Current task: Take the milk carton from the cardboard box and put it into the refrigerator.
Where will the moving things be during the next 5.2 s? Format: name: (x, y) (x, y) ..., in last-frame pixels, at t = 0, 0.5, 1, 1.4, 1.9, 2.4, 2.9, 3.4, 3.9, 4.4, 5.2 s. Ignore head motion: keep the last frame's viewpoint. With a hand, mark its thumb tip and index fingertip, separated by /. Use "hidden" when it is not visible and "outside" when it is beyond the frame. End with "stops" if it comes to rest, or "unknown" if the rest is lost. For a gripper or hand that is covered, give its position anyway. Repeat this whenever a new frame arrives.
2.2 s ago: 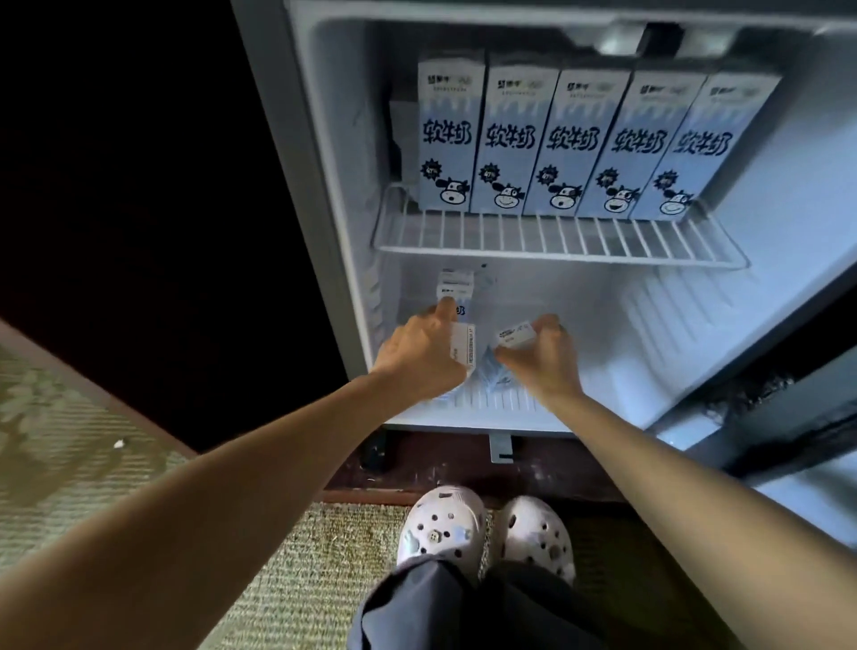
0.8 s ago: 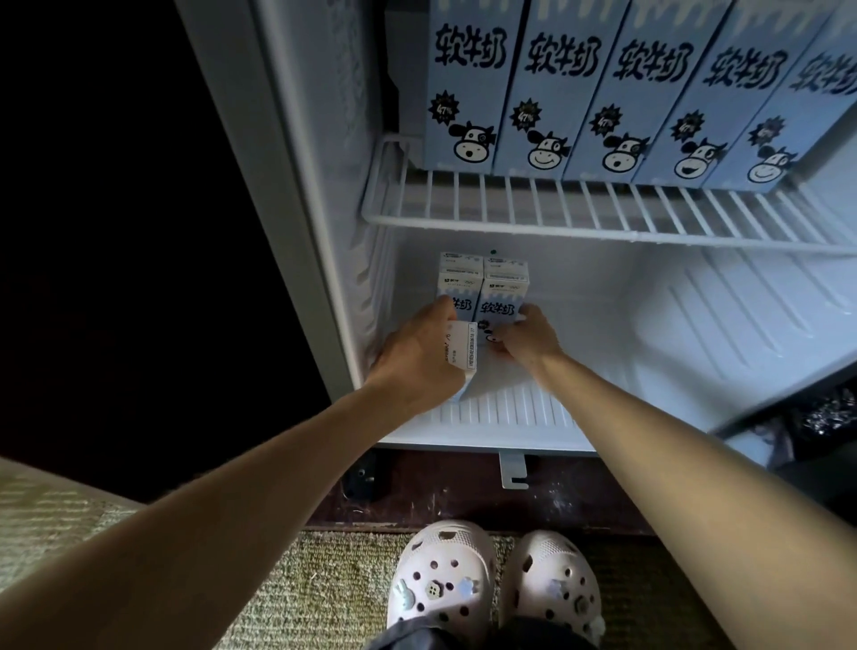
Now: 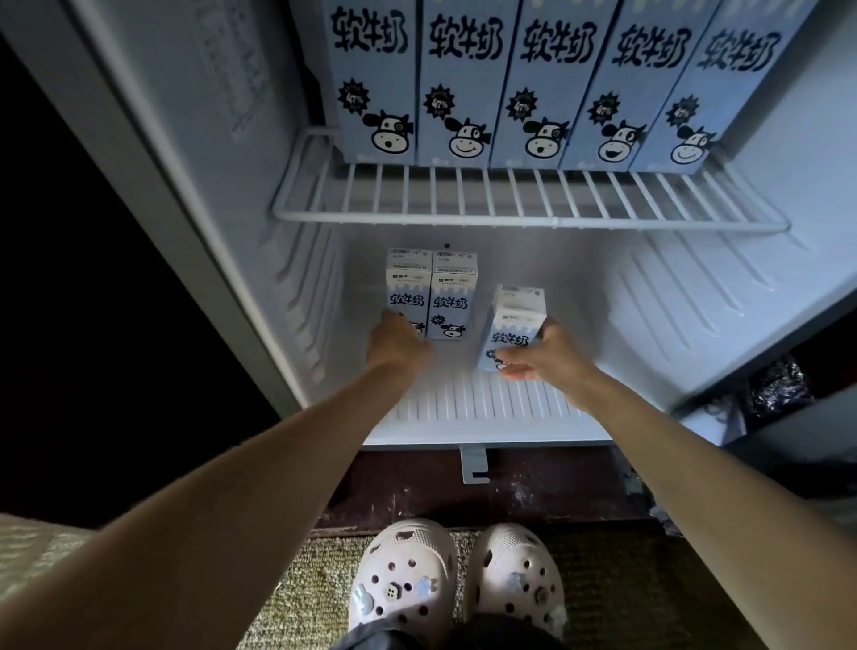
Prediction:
blue and white milk carton: (512, 328) (494, 301) (494, 291) stops
left hand: (424, 341)/(399, 320) (436, 322)/(396, 300) (435, 311)/(392, 304) (441, 314)/(392, 303) (379, 389)/(379, 383) unknown
right hand: (494, 360)/(500, 323) (474, 332)/(482, 302) (462, 321)/(469, 299) (458, 332)/(470, 307) (436, 373)/(446, 401) unknown

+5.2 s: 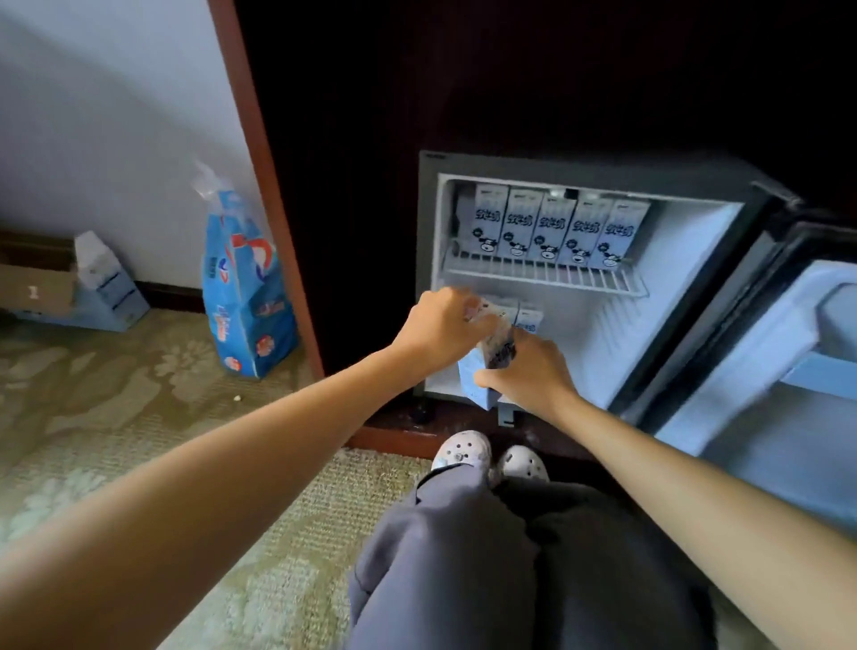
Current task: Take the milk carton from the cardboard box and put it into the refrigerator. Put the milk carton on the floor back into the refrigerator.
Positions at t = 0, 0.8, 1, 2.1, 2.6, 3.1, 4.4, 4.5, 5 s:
blue and white milk carton: (487, 357) (560, 350) (556, 339) (550, 327) stops
left hand: (495, 313)/(480, 322) (482, 348)/(489, 352) (479, 342)/(480, 346) (478, 329)/(476, 318) (509, 320)/(508, 320) (770, 478)/(762, 484) outside outside outside
right hand: (475, 376)/(488, 357) (545, 354)/(560, 353) (540, 343)/(556, 343) (534, 348)/(541, 339) (565, 341)/(560, 343) (848, 540)/(819, 523) outside outside outside

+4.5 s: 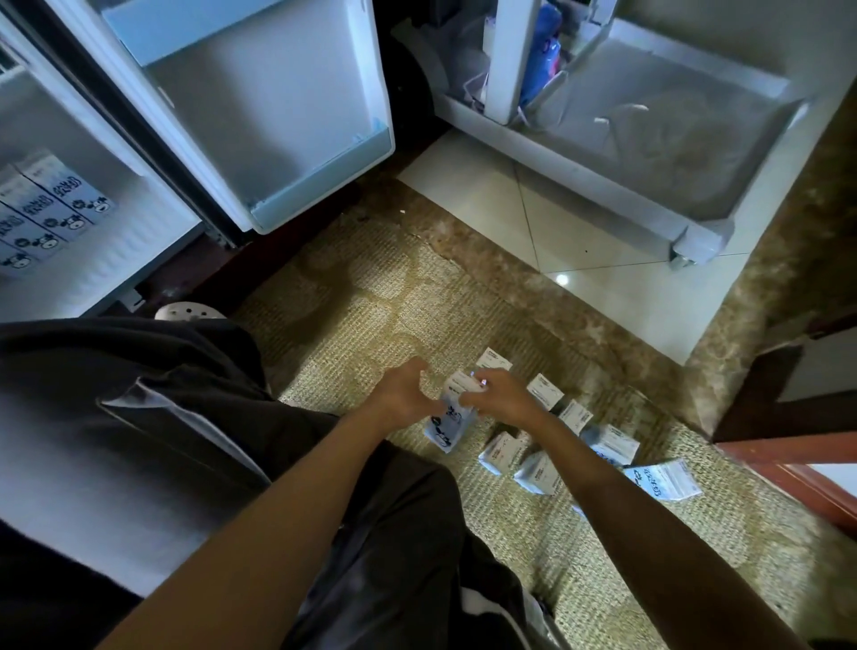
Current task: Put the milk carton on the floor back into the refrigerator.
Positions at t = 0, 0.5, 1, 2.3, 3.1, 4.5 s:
blue and white milk carton: (451, 410) (424, 379) (424, 385) outside outside outside
blue and white milk carton: (501, 453) (501, 453) (493, 453) outside outside outside
left hand: (445, 404)/(428, 363) (442, 399)/(415, 371) (441, 404)/(414, 378) outside outside outside
right hand: (456, 398)/(462, 388) (477, 356)/(478, 377) (490, 454)/(501, 427) outside outside outside

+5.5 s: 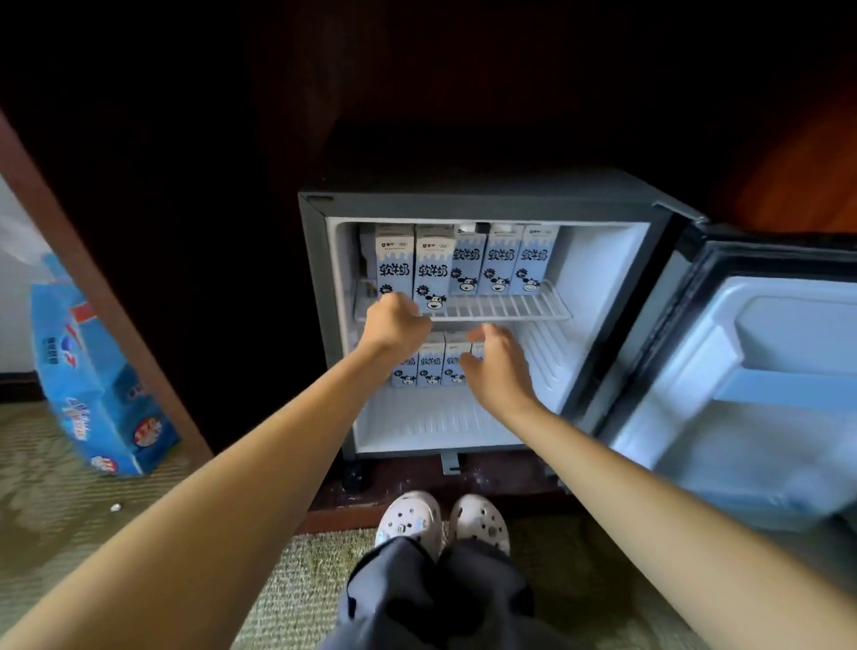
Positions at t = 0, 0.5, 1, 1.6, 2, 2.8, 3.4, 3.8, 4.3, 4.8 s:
blue and white milk carton: hidden hidden outside outside outside outside outside outside outside (592, 450)
blue and white milk carton: hidden hidden hidden hidden hidden hidden hidden hidden outside (683, 472)
left hand: (410, 322)/(425, 324) (788, 600)/(773, 582) outside outside outside outside outside outside outside (577, 418)/(562, 422)
right hand: (466, 352)/(471, 337) outside/(814, 636) outside outside outside outside outside outside outside (644, 417)/(655, 404)

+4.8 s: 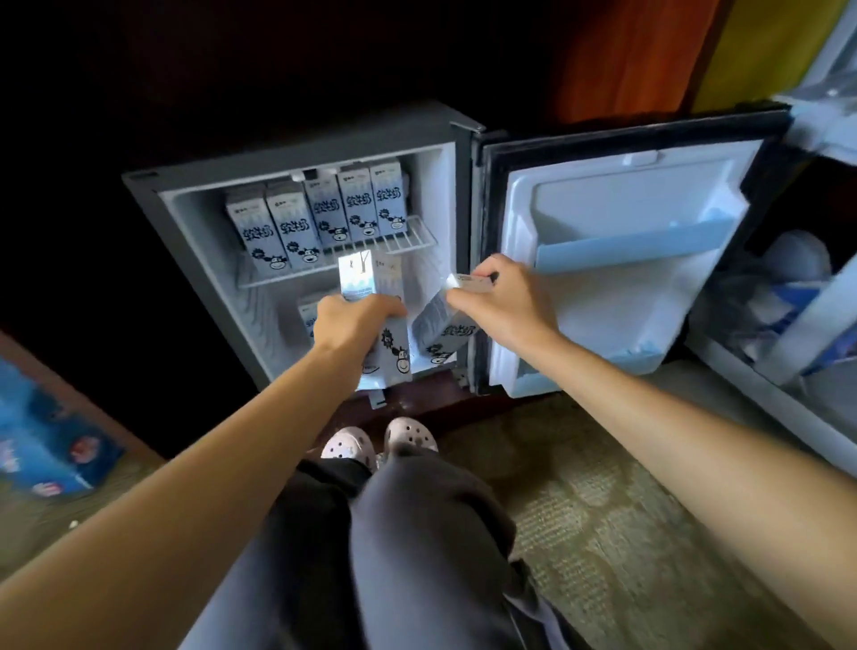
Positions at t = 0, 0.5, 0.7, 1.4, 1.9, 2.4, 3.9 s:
blue and white milk carton: (374, 316) (288, 301) (292, 295) (295, 292) (292, 302) (289, 302) (360, 213)
blue and white milk carton: (449, 318) (353, 242) (342, 227) (338, 217) stops
left hand: (400, 309)/(387, 315) (314, 304)/(305, 301) (321, 303)/(313, 282) (320, 303)/(318, 274) (318, 313)/(312, 266) (319, 303)/(308, 286) (331, 253)/(348, 250)
right hand: (449, 295)/(463, 285) (352, 231)/(365, 210) (343, 213)/(361, 197) (330, 219)/(359, 185) (342, 253)/(351, 242) (361, 257)/(365, 228) (368, 250)/(374, 243)

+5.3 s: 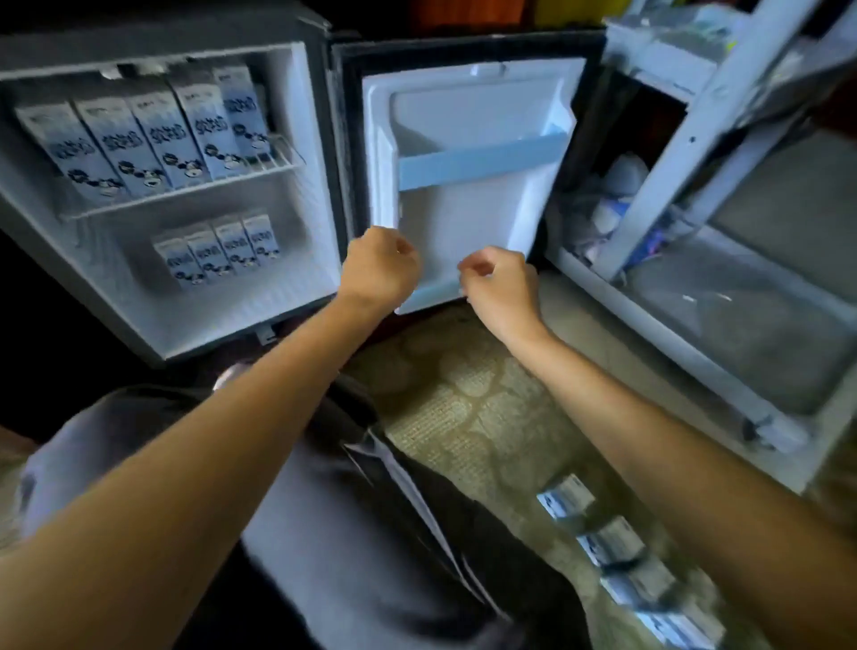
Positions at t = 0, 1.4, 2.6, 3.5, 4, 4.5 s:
blue and white milk carton: (609, 543) (631, 554) (576, 505) (555, 460) (387, 278) (174, 194)
blue and white milk carton: (565, 497) (565, 497) (563, 494) (542, 447) (442, 291) (286, 182)
left hand: (399, 256)/(414, 268) (572, 516)/(587, 535) (563, 509)/(550, 497) (543, 458)/(530, 451) (401, 284)/(369, 267) (217, 230)/(200, 209)
right hand: (468, 269)/(456, 271) (606, 548)/(602, 532) (566, 513)/(577, 491) (551, 439)/(557, 437) (449, 274)/(455, 267) (284, 157)/(288, 155)

